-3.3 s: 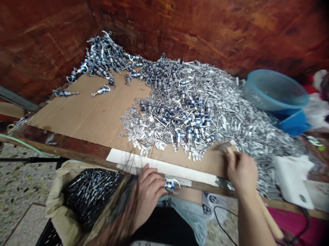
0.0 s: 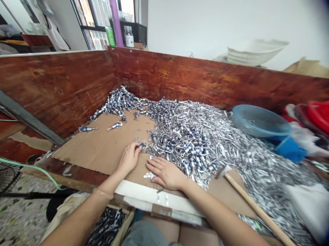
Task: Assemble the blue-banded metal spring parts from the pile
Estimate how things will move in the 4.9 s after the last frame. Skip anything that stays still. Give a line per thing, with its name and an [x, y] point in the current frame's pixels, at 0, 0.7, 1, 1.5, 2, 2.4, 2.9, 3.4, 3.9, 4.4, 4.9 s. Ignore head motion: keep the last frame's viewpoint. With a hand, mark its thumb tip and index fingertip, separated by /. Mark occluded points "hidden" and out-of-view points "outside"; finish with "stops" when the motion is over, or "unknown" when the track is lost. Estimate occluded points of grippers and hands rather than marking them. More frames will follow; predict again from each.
blue-banded metal spring part: [141, 146] [173, 159] [178, 158] [153, 141] [157, 141] [154, 141] [155, 141] [162, 215] [177, 238] [188, 245] [183, 238]
left hand: [142, 147]/[140, 143] [177, 159]/[174, 155] [180, 158]/[179, 155] [155, 144]/[155, 144] [159, 143]/[158, 143] [157, 142]/[155, 142] [156, 144]/[153, 141] [153, 218]/[160, 212] [177, 241]/[178, 230] [180, 241]/[184, 243] [179, 234]/[183, 236]
right hand: [151, 182]/[147, 166] [200, 175]/[193, 161] [206, 168]/[202, 160] [201, 136]/[201, 140] [209, 175]/[212, 180] [210, 159]/[210, 146] [181, 186]/[179, 166] [185, 183]/[182, 184] [189, 221]/[188, 220] outside/[195, 245] [190, 235]/[185, 239]

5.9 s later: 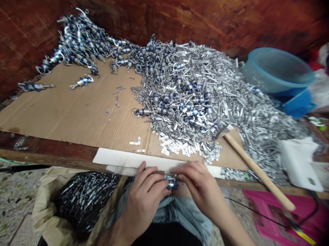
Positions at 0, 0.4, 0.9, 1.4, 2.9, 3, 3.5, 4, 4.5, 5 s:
wooden-handled hammer: [253, 166] [253, 166] [252, 166] [239, 202] [258, 177] stops
blue-banded metal spring part: [171, 184] [168, 185] [171, 183] [171, 184] [172, 184] [172, 184] [172, 183] [172, 183] [176, 193] [179, 195]
left hand: [167, 184]/[170, 184] [167, 184]/[170, 184] [167, 184]/[170, 185] [168, 185]/[170, 184] [166, 184]/[169, 185] [165, 184]/[169, 184] [163, 185]/[167, 185] [165, 184]/[168, 185] [170, 193]/[178, 192] [176, 197]/[180, 198]
right hand: [181, 172]/[175, 171] [175, 177]/[173, 179] [221, 148]/[225, 146] [214, 180]/[204, 170] [243, 109]/[255, 96] [223, 133]/[233, 116] [186, 129]/[208, 116] [226, 70]/[238, 58] [186, 164]/[183, 168] [189, 204]/[188, 204]

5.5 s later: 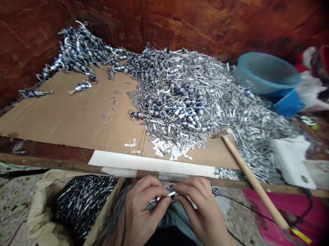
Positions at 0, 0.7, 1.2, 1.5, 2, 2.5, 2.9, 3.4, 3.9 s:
wooden-handled hammer: [250, 177] [250, 177] [250, 177] [250, 177] [246, 174] [228, 195] [215, 219] [228, 193] [242, 173]
blue-banded metal spring part: [170, 195] [168, 184] [164, 183] [165, 184] [167, 184] [166, 184] [166, 184] [166, 184] [167, 192]
left hand: [165, 196]/[170, 199] [166, 188]/[168, 179] [164, 186]/[164, 184] [164, 186]/[165, 184] [165, 187]/[165, 185] [164, 186]/[165, 185] [164, 187]/[164, 185] [164, 187]/[165, 184] [164, 193]/[169, 192]
right hand: [180, 195]/[174, 193] [183, 164]/[183, 164] [173, 178]/[166, 179] [171, 172]/[172, 170] [230, 147]/[231, 146] [210, 173]/[206, 169] [189, 196]/[181, 180] [208, 167]/[204, 159] [185, 153]/[183, 152]

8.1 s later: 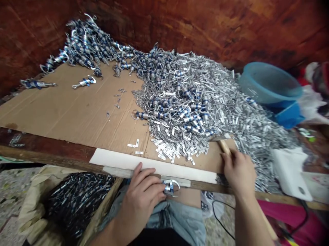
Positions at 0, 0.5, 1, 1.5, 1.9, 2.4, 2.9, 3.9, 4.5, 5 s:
wooden-handled hammer: [246, 187] [216, 220] [252, 184] [249, 177] stops
blue-banded metal spring part: [141, 115] [141, 115] [141, 115] [141, 115] [147, 111] [174, 182] [176, 199] [171, 198] [171, 191] [169, 190]
right hand: [226, 154]/[228, 151] [194, 206]/[184, 187] [230, 152]/[235, 147] [192, 163]/[192, 166] [194, 164]/[192, 162] [197, 189]/[190, 186] [190, 211]/[188, 202] [181, 192]/[173, 195] [176, 160]/[173, 162] [173, 182]/[169, 183]

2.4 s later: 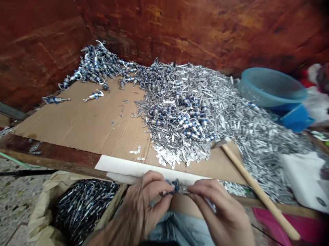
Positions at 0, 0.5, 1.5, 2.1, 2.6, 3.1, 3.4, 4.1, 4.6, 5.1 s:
wooden-handled hammer: [254, 184] [254, 184] [254, 184] [254, 184] [254, 184] [244, 200] [236, 213] [257, 202] [239, 184] [239, 184]
blue-banded metal spring part: [174, 187] [176, 205] [172, 205] [171, 195] [169, 195] [170, 193] [171, 194] [172, 194] [168, 197] [169, 206]
left hand: [166, 192]/[173, 193] [169, 204]/[176, 203] [168, 203]/[172, 200] [169, 194]/[172, 188] [167, 194]/[169, 195] [167, 194]/[169, 194] [166, 192]/[169, 195] [167, 194]/[172, 195] [167, 201]/[173, 200] [170, 204]/[175, 204]
right hand: [195, 194]/[188, 190] [189, 216]/[186, 207] [181, 198]/[174, 201] [177, 166]/[173, 167] [173, 188]/[169, 189] unknown

